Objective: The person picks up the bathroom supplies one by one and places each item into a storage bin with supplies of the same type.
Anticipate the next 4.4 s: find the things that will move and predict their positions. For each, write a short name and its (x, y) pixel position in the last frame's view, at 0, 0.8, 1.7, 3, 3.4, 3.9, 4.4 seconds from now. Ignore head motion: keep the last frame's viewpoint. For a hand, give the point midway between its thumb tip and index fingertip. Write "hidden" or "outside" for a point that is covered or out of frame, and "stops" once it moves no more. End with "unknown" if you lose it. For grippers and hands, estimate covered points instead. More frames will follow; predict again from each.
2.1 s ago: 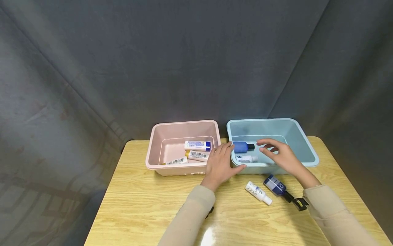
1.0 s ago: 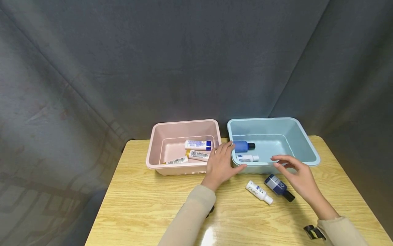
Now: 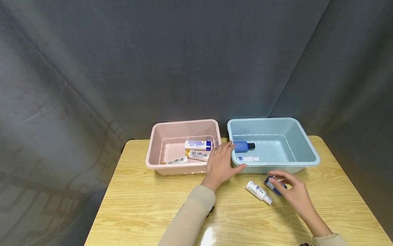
right hand: (274, 178) (267, 187) (262, 191) (259, 192) (260, 192) (261, 193) (264, 193)

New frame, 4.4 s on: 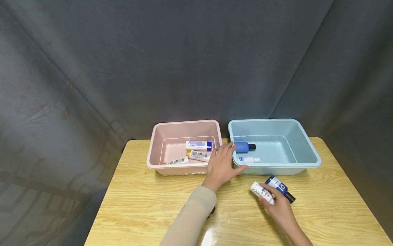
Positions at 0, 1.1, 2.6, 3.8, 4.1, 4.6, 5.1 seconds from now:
small white Dove bottle: (263, 193) (269, 192) (279, 179) (279, 159) (278, 155) (277, 150) (277, 145)
right hand: (265, 194) (271, 192) (281, 178) (281, 159) (280, 155) (279, 151) (279, 144)

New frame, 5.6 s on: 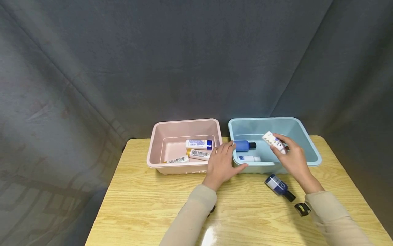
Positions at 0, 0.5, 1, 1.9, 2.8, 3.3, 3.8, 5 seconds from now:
small white Dove bottle: (275, 143) (272, 145) (270, 148) (278, 156) stops
right hand: (277, 141) (275, 144) (272, 147) (275, 148) (282, 157) (288, 166) (292, 175) (300, 187)

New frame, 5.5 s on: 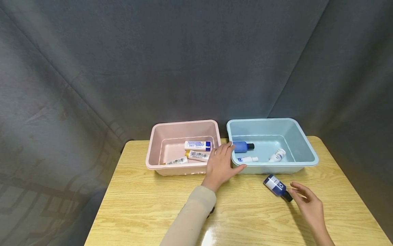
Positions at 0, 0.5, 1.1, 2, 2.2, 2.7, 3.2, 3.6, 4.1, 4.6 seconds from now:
dark blue bottle with white label and black cap: (278, 188) (278, 188) (277, 187) (278, 186) (278, 186) (278, 186) (281, 187) (284, 187) (289, 188) (292, 188)
right hand: (296, 188) (291, 188) (286, 187) (283, 187) (283, 187) (282, 187) (285, 187) (287, 187) (292, 189) (295, 188)

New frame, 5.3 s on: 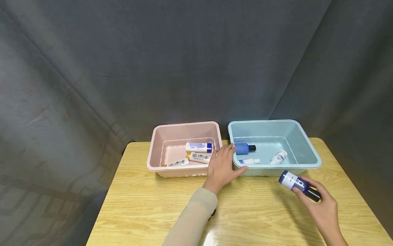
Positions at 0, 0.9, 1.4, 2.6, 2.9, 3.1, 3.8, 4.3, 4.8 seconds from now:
dark blue bottle with white label and black cap: (299, 186) (293, 171) (290, 162) (286, 150) (287, 148) (287, 145) (283, 143) (279, 144) (277, 146)
right hand: (304, 186) (299, 173) (295, 161) (292, 148) (292, 145) (291, 143) (288, 139) (282, 141) (279, 144)

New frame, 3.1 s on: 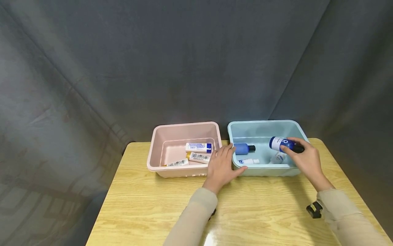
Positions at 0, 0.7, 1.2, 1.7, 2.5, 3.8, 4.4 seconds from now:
dark blue bottle with white label and black cap: (286, 145) (282, 143) (279, 144) (276, 146) (274, 149) (276, 155) (270, 151)
right hand: (290, 143) (287, 140) (282, 141) (279, 144) (278, 147) (284, 143) unknown

